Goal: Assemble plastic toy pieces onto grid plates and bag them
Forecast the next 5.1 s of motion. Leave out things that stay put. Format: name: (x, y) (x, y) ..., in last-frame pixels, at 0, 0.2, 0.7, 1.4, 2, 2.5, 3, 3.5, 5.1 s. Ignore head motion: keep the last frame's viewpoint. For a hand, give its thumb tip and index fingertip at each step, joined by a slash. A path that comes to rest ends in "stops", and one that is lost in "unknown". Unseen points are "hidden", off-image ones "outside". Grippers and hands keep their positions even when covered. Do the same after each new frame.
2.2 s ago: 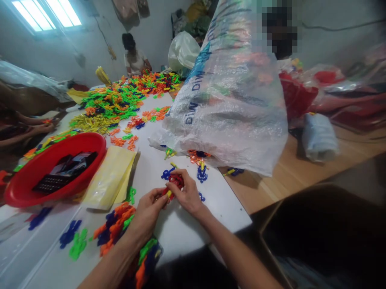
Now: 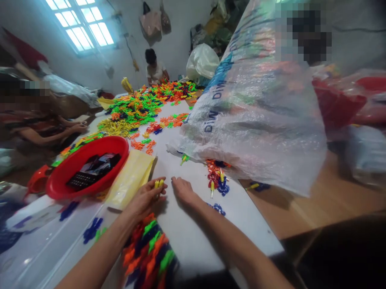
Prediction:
blue plastic toy piece: (182, 177) (179, 174) (188, 186) (195, 173) (208, 179) (208, 179) (208, 179) (208, 179) hidden
blue plastic toy piece: (217, 210) (217, 210) (217, 210) (217, 210) (210, 208) (208, 226) (206, 224) (190, 228) hidden
small yellow peg: (161, 184) (163, 187) (170, 196) (185, 184) (201, 175) (201, 175) (201, 175) (201, 175) hidden
small yellow peg: (157, 184) (155, 190) (159, 199) (170, 188) (189, 204) (194, 226) (197, 223) (192, 229) hidden
yellow sheet of round black stickers: (131, 180) (131, 180) (131, 180) (131, 180) (131, 180) (131, 180) (131, 180) (131, 180) (201, 167)
left hand: (165, 186)/(164, 178) (166, 191)/(166, 186) (176, 201)/(174, 195) (185, 190)/(180, 186) (191, 205)/(191, 199) (198, 227)/(197, 220) (200, 227)/(200, 220) (193, 233)/(193, 232) (161, 221)/(173, 208)
right hand: (177, 191)/(172, 183) (171, 178)/(172, 169) (179, 184)/(181, 173) (194, 174)/(197, 165) (207, 206)/(203, 205) (203, 215)/(199, 214) (205, 213)/(202, 213) (191, 223)/(191, 224) unknown

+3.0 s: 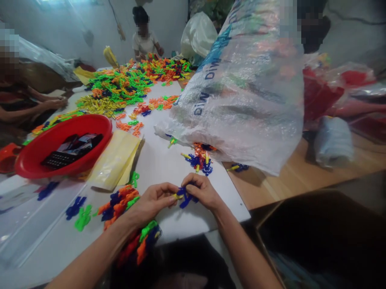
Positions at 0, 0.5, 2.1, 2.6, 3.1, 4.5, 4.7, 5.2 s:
blue plastic toy piece: (186, 197) (171, 201) hidden hidden hidden hidden hidden hidden
yellow sheet of round black stickers: (116, 161) (116, 161) (183, 144) (196, 162) (177, 132) (167, 146) (170, 151) (159, 163)
left hand: (180, 199)/(181, 194) (174, 205)/(175, 205) (141, 194)/(154, 182) (191, 163)/(195, 104) (160, 112)/(148, 98) (108, 119)/(102, 110) (123, 142)/(120, 123) (120, 162)/(117, 139)
right hand: (185, 187)/(183, 188) (173, 197)/(173, 198) unknown

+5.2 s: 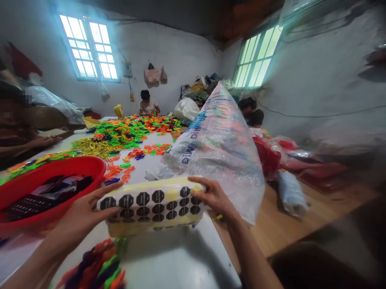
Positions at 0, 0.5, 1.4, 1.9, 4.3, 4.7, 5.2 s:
yellow sheet of round black stickers: (154, 206) (154, 207) (166, 182) (161, 178) hidden (154, 216) (160, 226)
left hand: (123, 205)/(121, 184) (120, 197)/(117, 197) (149, 167)/(148, 168) (146, 172)/(145, 166) unknown
right hand: (192, 193)/(188, 181) (187, 186)/(188, 188) (153, 195)/(158, 176) (154, 194)/(162, 173) (193, 182)/(199, 168) (169, 191)/(170, 181) (165, 192)/(163, 193)

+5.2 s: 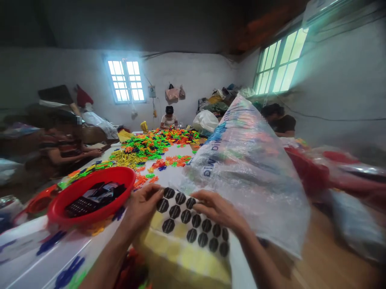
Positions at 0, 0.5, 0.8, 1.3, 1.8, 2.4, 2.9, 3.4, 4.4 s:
yellow sheet of round black stickers: (186, 239) (184, 235) (186, 236) (188, 230) (169, 205) (165, 218) stops
round black sticker: hidden hidden hidden (170, 193) (172, 260) outside outside outside hidden
left hand: (166, 190)/(165, 193) (167, 186)/(167, 191) (167, 193)/(169, 195) (169, 186)/(168, 192) (128, 195)/(127, 194) outside outside outside outside
right hand: (192, 203)/(189, 204) (173, 190)/(171, 190) (174, 195)/(172, 199) (173, 187)/(171, 189) (177, 257)/(179, 260) outside outside outside (204, 287)/(197, 277)

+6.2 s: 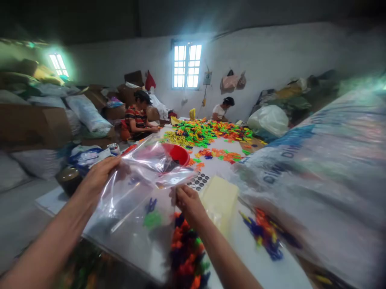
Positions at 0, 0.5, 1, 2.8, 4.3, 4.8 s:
stacked bundle of colorful toy pieces: (187, 255) (187, 255) (187, 255) (187, 255) outside (188, 286)
clear plastic bag: (140, 189) (129, 210) outside (133, 212) (193, 281) (187, 275)
right hand: (175, 187)/(171, 192) (168, 201)/(171, 195) (110, 242)/(116, 246) (161, 177)/(162, 176) (210, 276)/(211, 288) (216, 271)/(212, 268)

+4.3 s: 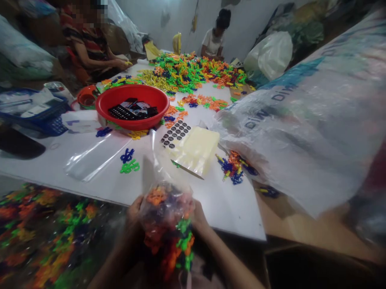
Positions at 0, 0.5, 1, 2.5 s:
stacked bundle of colorful toy pieces: (168, 226) (161, 214) (152, 232) outside
clear plastic bag: (166, 210) (161, 207) (150, 227) outside
left hand: (152, 202)/(156, 199) (142, 206)/(141, 203) (117, 280)/(125, 283) (64, 284)/(67, 282)
right hand: (181, 205)/(181, 212) (187, 202)/(183, 200) (181, 260)/(187, 273) outside

